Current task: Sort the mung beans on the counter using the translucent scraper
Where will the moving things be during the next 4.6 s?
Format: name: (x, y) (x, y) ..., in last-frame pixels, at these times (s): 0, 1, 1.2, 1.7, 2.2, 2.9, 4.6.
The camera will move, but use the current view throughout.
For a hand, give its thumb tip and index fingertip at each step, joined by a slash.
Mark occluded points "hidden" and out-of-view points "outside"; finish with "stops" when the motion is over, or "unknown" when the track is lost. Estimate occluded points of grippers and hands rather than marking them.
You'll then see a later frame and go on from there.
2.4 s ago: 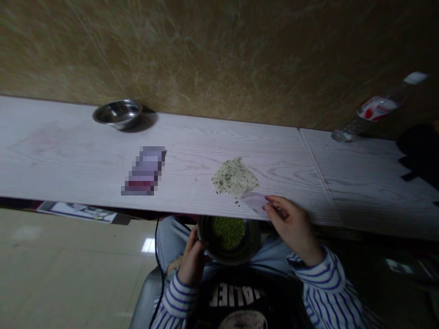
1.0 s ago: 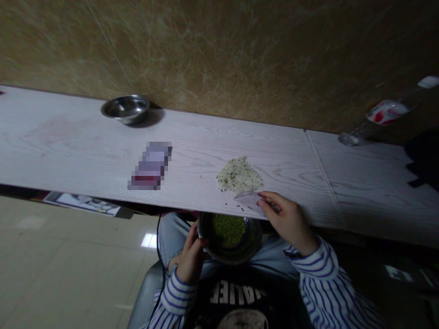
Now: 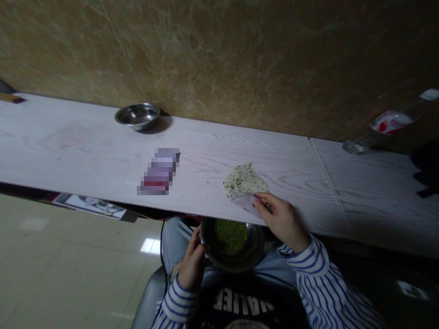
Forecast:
translucent plastic scraper: (246, 202) (252, 184) (250, 190) (261, 200) (258, 204) (260, 207) (249, 206)
right hand: (257, 203)/(252, 197) (264, 185)/(258, 178) (261, 190)/(256, 184) (272, 200)/(267, 194) (268, 204)/(262, 197) (270, 208)/(265, 201) (260, 204)/(254, 199)

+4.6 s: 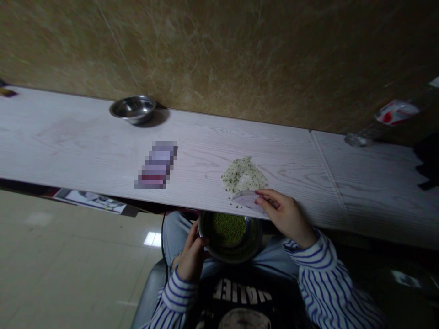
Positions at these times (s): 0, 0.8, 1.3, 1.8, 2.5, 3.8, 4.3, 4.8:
translucent plastic scraper: (248, 199) (242, 197) (254, 188) (246, 191) (246, 198) (244, 201) (242, 201) (246, 202)
right hand: (259, 198)/(253, 193) (252, 196)/(246, 191) (266, 190)/(261, 184) (255, 190)/(249, 184) (257, 197)/(251, 191) (255, 199)/(248, 194) (253, 199)/(246, 194) (257, 202)/(250, 196)

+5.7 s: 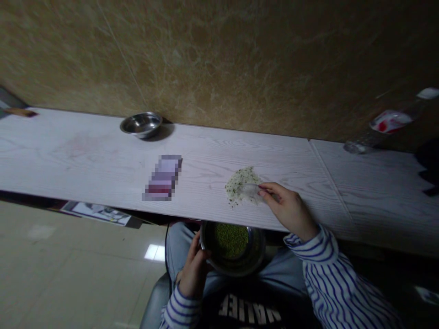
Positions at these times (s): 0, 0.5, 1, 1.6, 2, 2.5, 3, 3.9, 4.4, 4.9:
translucent plastic scraper: (251, 191) (228, 177) (231, 190) (238, 202) (250, 191) (242, 198) (238, 205) (255, 213) (256, 215) (257, 219)
right hand: (261, 191)/(256, 187) (238, 175)/(231, 176) (245, 183)/(237, 187) (253, 195)/(245, 199) (262, 195)/(254, 191) (254, 204)/(246, 198) (251, 210)/(244, 205) (272, 217)/(265, 212) (272, 219)/(265, 215) (273, 221)/(264, 218)

